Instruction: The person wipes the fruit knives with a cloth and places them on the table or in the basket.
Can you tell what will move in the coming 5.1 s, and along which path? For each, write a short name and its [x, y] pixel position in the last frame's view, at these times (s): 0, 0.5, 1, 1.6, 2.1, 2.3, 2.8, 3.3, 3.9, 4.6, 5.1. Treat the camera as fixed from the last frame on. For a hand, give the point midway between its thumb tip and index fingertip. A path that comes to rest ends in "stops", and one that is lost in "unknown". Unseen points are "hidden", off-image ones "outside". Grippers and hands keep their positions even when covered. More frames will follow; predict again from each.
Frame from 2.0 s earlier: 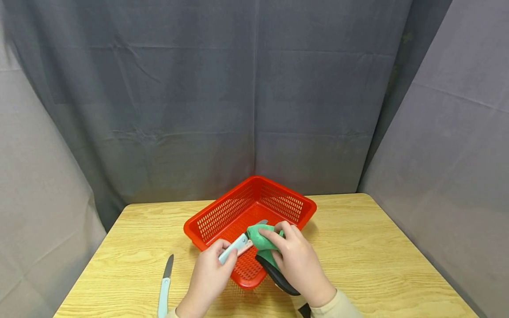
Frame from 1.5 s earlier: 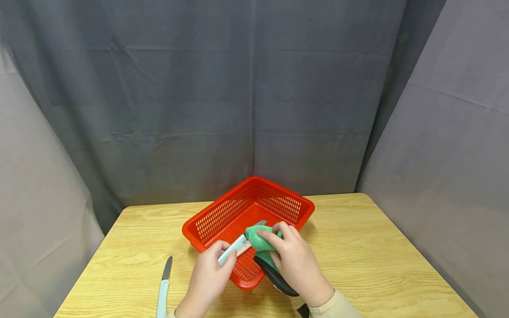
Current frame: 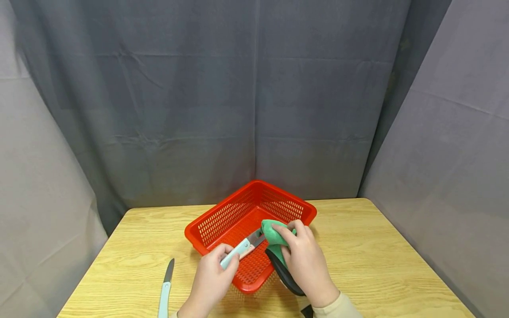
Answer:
green cloth with black edge: [277, 246] [279, 242] [275, 246] [268, 248] [268, 249] [269, 247] [273, 246] [276, 245] [279, 244] [275, 246] [266, 251]
right hand: [284, 233] [288, 231] [283, 233] [275, 240] [275, 241] [276, 239] [282, 235] [284, 233] [287, 231] [282, 234] [272, 242]

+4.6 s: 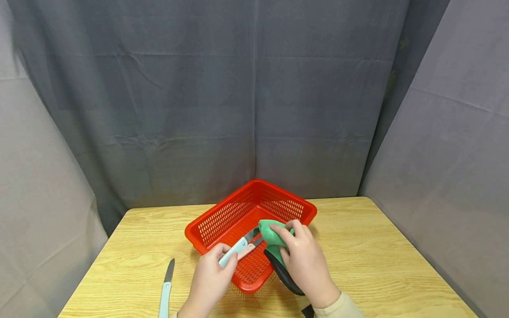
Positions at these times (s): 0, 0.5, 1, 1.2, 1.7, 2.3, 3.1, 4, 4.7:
green cloth with black edge: [275, 246] [266, 250] [266, 251] [269, 249] [275, 246] [279, 244] stops
right hand: [283, 234] [272, 241] [272, 241] [275, 239] [282, 235] [288, 232] stops

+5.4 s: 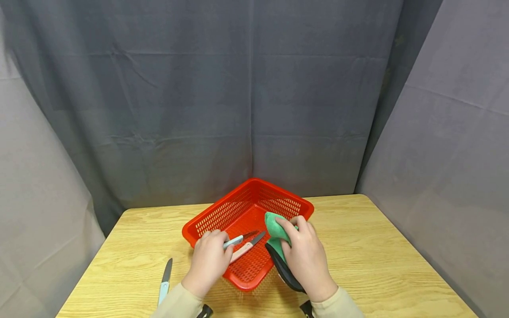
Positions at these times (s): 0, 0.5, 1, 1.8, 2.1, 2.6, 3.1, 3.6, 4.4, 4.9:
left hand: [239, 244] [241, 244] [241, 242] [244, 243] [245, 239] [240, 236] [230, 239] [220, 243] [195, 258] [184, 264]

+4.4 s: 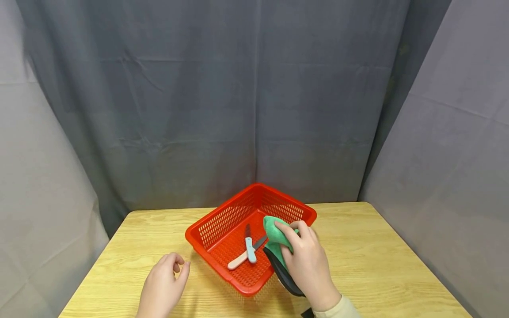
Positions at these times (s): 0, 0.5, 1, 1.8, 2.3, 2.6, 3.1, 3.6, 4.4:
light blue fruit knife: [168, 283] [168, 283] [168, 283] [170, 287] [172, 285] [171, 275] [174, 252] [187, 244] [209, 237]
left hand: [197, 260] [186, 267] [180, 279] [181, 296] [181, 295] [179, 283] [180, 263] [192, 254] [213, 248]

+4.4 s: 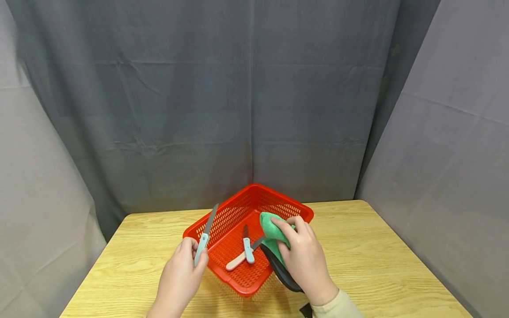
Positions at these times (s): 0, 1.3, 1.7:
light blue fruit knife: [204, 238] [226, 237] hidden
left hand: [211, 249] [228, 248] unknown

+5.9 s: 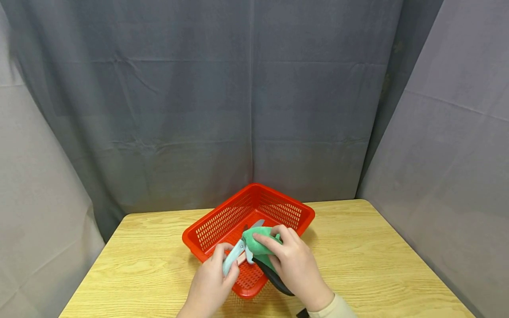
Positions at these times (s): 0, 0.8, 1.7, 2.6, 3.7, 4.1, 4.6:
green cloth with black edge: [262, 250] [263, 251] [274, 244] [276, 242] [264, 250] [266, 249] [270, 246]
right hand: [268, 242] [268, 243] [281, 233] [284, 230] [270, 243] [271, 241] [277, 236]

